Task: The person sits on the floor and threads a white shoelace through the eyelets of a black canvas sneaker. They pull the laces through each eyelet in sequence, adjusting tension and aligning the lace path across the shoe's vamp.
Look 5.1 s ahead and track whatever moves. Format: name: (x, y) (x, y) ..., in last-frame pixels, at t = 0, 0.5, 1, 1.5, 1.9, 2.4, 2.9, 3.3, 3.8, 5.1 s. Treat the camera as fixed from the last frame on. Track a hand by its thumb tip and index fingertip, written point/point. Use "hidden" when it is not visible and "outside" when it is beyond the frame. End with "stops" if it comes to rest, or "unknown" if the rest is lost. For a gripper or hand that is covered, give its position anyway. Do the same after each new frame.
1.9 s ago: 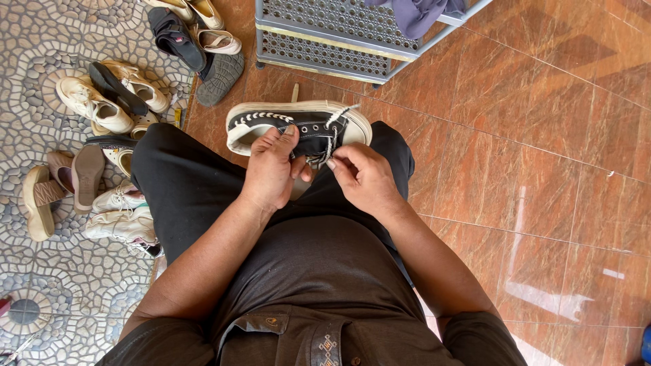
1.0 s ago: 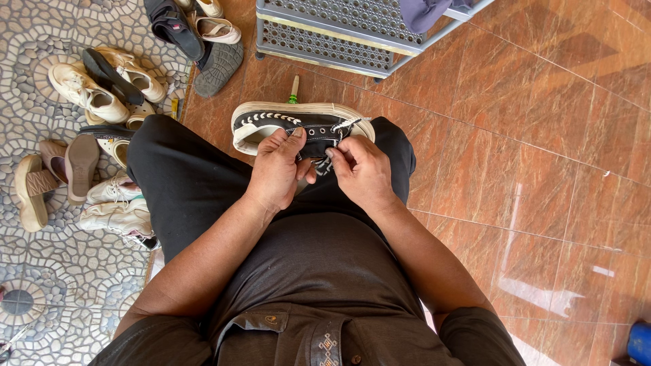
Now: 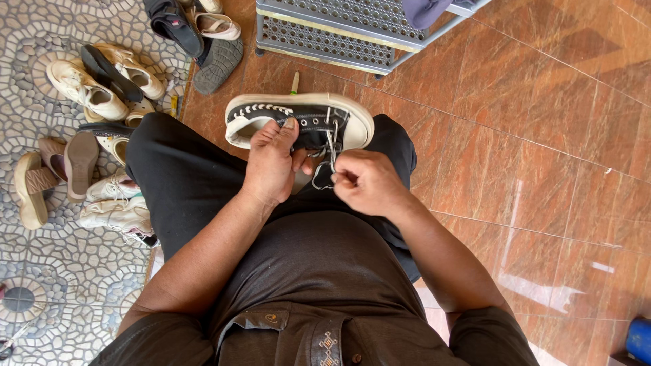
black canvas sneaker: (302, 122) (284, 105) (299, 121) (300, 127) (301, 122) (306, 125) (313, 131) (321, 138) (324, 139) (323, 148)
white and black shoelace: (330, 155) (311, 139) (322, 155) (325, 162) (365, 125) (332, 157) (344, 152) (387, 127) (396, 130) (395, 112)
left hand: (293, 120)/(301, 131) (271, 96)/(277, 108) (294, 112)/(296, 128) (293, 115)/(303, 128) (297, 114)/(302, 132) (301, 115)/(306, 132) (308, 120)/(310, 138) (316, 130)/(319, 147) (324, 141)/(324, 158) (313, 137)/(317, 148)
right hand: (339, 182)/(343, 188) (340, 152)/(336, 145) (339, 141)/(337, 145) (339, 169)/(328, 159) (415, 117)/(408, 105) (339, 155)/(339, 145) (362, 145)/(365, 149) (438, 93)/(440, 98) (453, 99)/(453, 103) (434, 83)/(433, 82)

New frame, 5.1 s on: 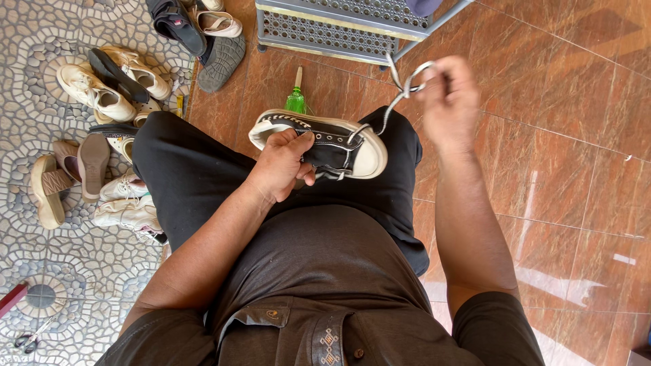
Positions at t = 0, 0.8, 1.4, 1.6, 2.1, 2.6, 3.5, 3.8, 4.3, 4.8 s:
black canvas sneaker: (320, 144) (305, 86) (267, 63) (296, 79) (365, 142) (324, 142) (384, 129) (396, 162) (386, 169) (386, 169)
white and black shoelace: (393, 104) (347, 120) (347, 116) (370, 127) (455, 176) (428, 173) (485, 160) (484, 177) (502, 177) (515, 187)
left hand: (310, 133)/(314, 145) (272, 80)/(284, 84) (223, 55)/(226, 69) (266, 79)/(278, 82) (363, 149)/(370, 151) (326, 125)/(321, 129) (383, 150)/(383, 144) (401, 177)/(395, 179) (347, 140)/(356, 130) (395, 104)/(401, 110)
right hand: (431, 71)/(430, 69) (352, 131)/(346, 137) (396, 147)/(402, 166) (427, 163)/(419, 167) (526, 197)/(503, 193) (519, 198)/(499, 200) (625, 189)/(599, 192) (650, 203)/(622, 199) outside/(650, 228) outside

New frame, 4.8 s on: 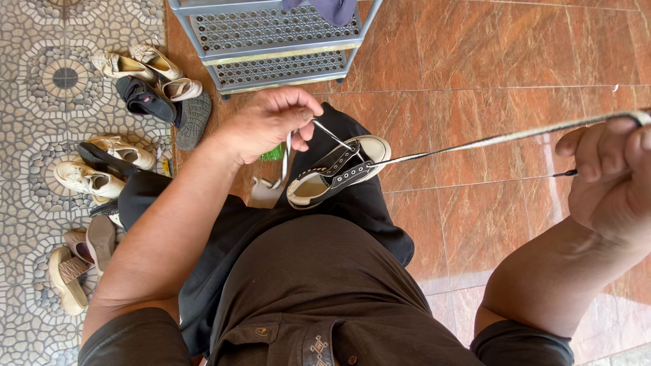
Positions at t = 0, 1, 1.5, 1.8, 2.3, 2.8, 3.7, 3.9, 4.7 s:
black canvas sneaker: (338, 172) (338, 172) (332, 182) (331, 182) (321, 182) (306, 168) (310, 163) (318, 163) (324, 167)
white and black shoelace: (448, 149) (457, 137) (460, 105) (459, 107) (453, 110) (392, 130) (459, 119) (457, 117) (458, 132)
left hand: (313, 112)/(320, 115) (456, 27)/(434, 54) outside outside outside outside (283, 152)/(284, 148) (289, 163)/(294, 165) (293, 157)/(285, 161)
right hand: (644, 139)/(611, 149) (618, 50)/(606, 52) outside (532, 7)/(540, 1) outside outside (603, 49)/(586, 52) (596, 44)/(578, 50) (590, 59)/(573, 73)

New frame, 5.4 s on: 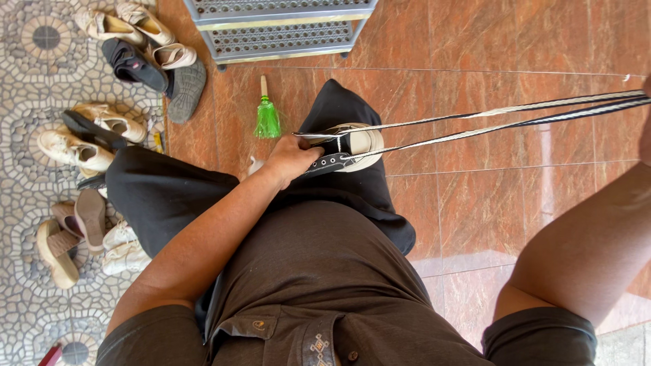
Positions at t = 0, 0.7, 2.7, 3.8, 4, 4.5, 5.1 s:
black canvas sneaker: (331, 150) (324, 148) (342, 155) (339, 163) stops
white and black shoelace: (488, 124) (485, 130) hidden (352, 142) (348, 145) (348, 142) (351, 138)
left hand: (320, 152)/(314, 154) (295, 151)/(290, 132) (330, 161)/(330, 152) (335, 143)/(337, 147) stops
right hand: outside/(641, 76) outside unknown

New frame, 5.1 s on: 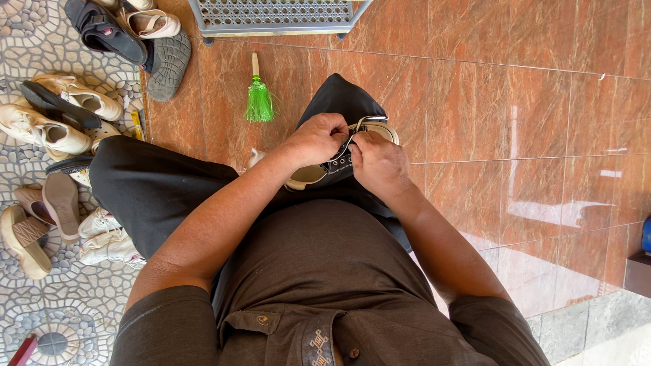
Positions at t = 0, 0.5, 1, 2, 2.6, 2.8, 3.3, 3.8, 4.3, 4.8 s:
white and black shoelace: (355, 132) (352, 140) (294, 99) (345, 142) (351, 143) (350, 142) (359, 142) (359, 141) (355, 145) (351, 135)
left hand: (340, 137)/(342, 139) (329, 120)/(331, 125) (187, 34)/(189, 35) (307, 163)/(313, 164) (315, 160)/(314, 160) (321, 158)/(318, 162) (324, 148)/(328, 160) (348, 161)/(340, 155) (326, 144)/(334, 144) (337, 143)/(339, 150)
right hand: (353, 147)/(357, 147) (361, 138)/(363, 119) (364, 143)/(362, 121) (372, 148)/(375, 115) (371, 150)/(377, 123) (371, 151)/(377, 125) (375, 148)/(382, 124) (373, 148)/(379, 122) (371, 150)/(376, 124) (358, 138)/(367, 136)

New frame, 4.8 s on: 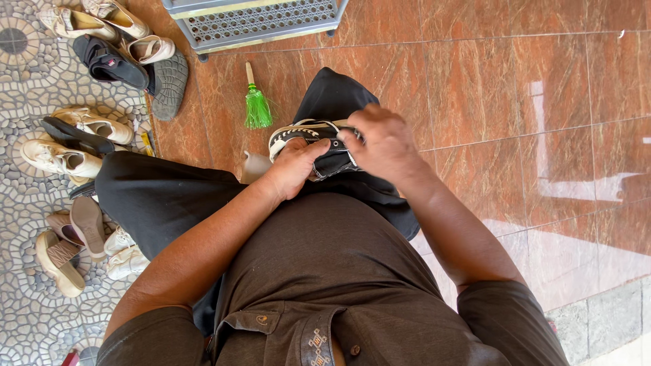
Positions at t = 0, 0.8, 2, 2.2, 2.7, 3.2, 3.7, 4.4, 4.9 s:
black canvas sneaker: (325, 148) (321, 149) (323, 153) (324, 155) (327, 152) (324, 156) (319, 148) (329, 151) (311, 136)
white and black shoelace: (339, 132) (344, 133) (350, 133) (325, 128) (346, 133) (376, 124) (456, 132) (406, 154) (333, 124)
left hand: (326, 142)/(330, 149) (318, 139)/(325, 144) (319, 145)/(329, 148) (327, 147)/(334, 154) (315, 149)/(323, 152) (315, 149)/(319, 154) (317, 137)/(326, 142) (321, 166)/(316, 157) (315, 161)/(317, 149)
right hand: (346, 134)/(354, 132) (351, 120)/(350, 128) (359, 130)/(361, 136) (348, 136)/(350, 138) (358, 95)/(364, 101) (429, 67)/(426, 58) (613, 99)/(608, 96) (456, 120)/(445, 115) (347, 128)/(347, 130)

